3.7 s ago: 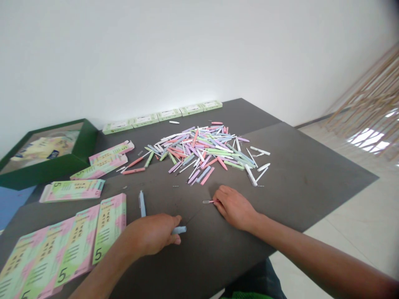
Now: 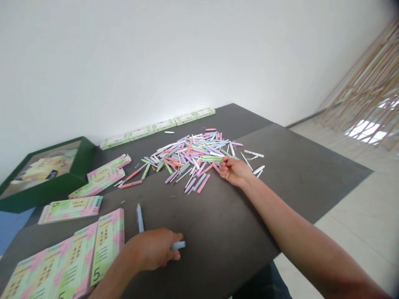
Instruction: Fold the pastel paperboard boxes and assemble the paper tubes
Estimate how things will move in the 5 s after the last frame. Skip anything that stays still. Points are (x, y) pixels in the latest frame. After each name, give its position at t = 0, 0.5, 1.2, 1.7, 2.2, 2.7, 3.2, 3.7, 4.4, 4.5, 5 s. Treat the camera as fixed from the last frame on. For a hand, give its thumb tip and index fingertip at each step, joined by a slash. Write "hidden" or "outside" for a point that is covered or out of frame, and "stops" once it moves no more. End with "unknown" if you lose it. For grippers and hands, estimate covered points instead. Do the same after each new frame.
light blue pen barrel: (178, 246) (173, 230) (175, 211) (182, 186) (186, 191) stops
pink pen grip barrel: hidden hidden hidden hidden hidden (206, 170) (171, 208) (169, 218) (162, 227) stops
left hand: (176, 257)/(181, 251) (173, 241)/(174, 223) (170, 226)/(170, 206) (170, 230)/(171, 210) (172, 236)/(174, 214) (172, 238)/(175, 216) (169, 234)/(176, 217) (173, 232)/(179, 218) (163, 243)/(170, 212) (162, 244)/(171, 213) (161, 245)/(171, 215)
right hand: (223, 165)/(225, 160) (207, 178)/(206, 179) (178, 214)/(181, 212) (188, 187)/(190, 182) (216, 168)/(220, 164) (206, 178)/(205, 178) (166, 217)/(169, 216) (163, 229)/(166, 223) (182, 205)/(179, 199) (186, 206)/(183, 200) (199, 157)/(197, 157)

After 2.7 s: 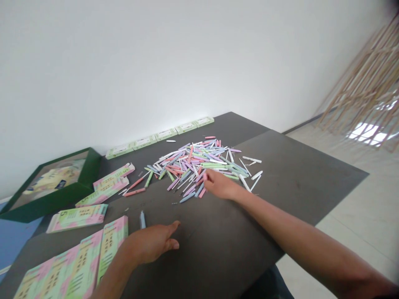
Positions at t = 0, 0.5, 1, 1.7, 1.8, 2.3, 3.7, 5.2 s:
pink pen grip barrel: (205, 177) (173, 215) (170, 224) (164, 234) (164, 235) (165, 237) (165, 237) (159, 235)
white pen refill: hidden hidden hidden hidden hidden hidden (199, 176) (180, 203)
left hand: (174, 245)/(177, 223) (171, 240)/(178, 224) (175, 238)/(181, 225) (165, 249)/(172, 219) (164, 251)/(172, 220) (163, 252)/(173, 222) (163, 253)/(174, 228) (160, 251)/(167, 233)
right hand: (205, 184)/(205, 185) (168, 223)/(171, 222) (165, 235)/(168, 229) (183, 211)/(180, 206) (187, 212)/(184, 207) (198, 165)/(197, 164) (194, 168)/(196, 168) (183, 205)/(184, 203)

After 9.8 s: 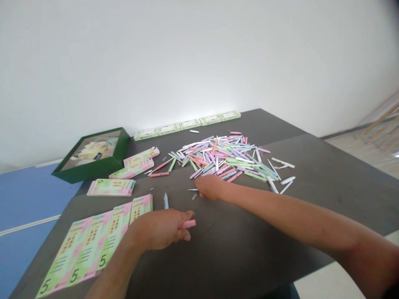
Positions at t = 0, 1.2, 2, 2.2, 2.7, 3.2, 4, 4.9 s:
small pink pen plunger: hidden hidden hidden hidden hidden hidden (204, 195) (196, 196)
white pen refill: (194, 189) (211, 217) (207, 222) stops
small metal spring: (190, 189) (203, 215) (200, 223) hidden hidden hidden hidden hidden
right hand: (201, 194)/(200, 189) (226, 222)/(219, 221) (226, 223)/(217, 222) (220, 220)/(215, 220) (202, 231)/(189, 216) (203, 178)/(199, 171) (210, 197)/(202, 192) (199, 194)/(199, 194)

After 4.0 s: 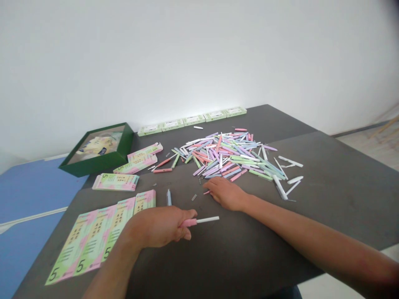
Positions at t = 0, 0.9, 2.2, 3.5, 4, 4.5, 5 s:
small pink pen plunger: (206, 193) (198, 193) (196, 196) hidden (218, 187) (213, 204) (216, 205)
small clear plastic pen part: (194, 198) (194, 198) (194, 199) hidden (227, 179) (224, 195) hidden
right hand: (213, 194)/(205, 189) (202, 191)/(201, 191) (198, 198)/(193, 194) (204, 191)/(202, 190) (218, 191)/(219, 186) (213, 206)/(211, 200) (213, 203)/(204, 199)

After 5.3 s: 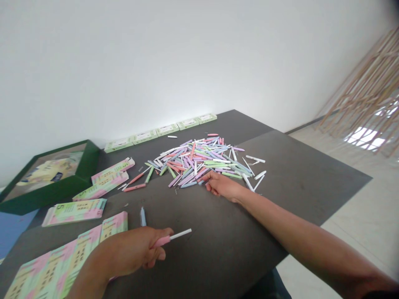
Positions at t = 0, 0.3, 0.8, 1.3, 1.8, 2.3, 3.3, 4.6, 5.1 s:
small pink pen plunger: hidden hidden hidden hidden hidden hidden (234, 195) (225, 197) (226, 196)
pink upper pen barrel: hidden hidden hidden (203, 179) (212, 196) (212, 199) stops
right hand: (210, 188)/(203, 182) (217, 193)/(209, 191) (207, 185)/(206, 182) (205, 182)/(204, 179) (216, 190)/(217, 189) (223, 201)/(222, 197) (237, 197)/(231, 190) (229, 196)/(230, 197) (229, 197)/(225, 194)

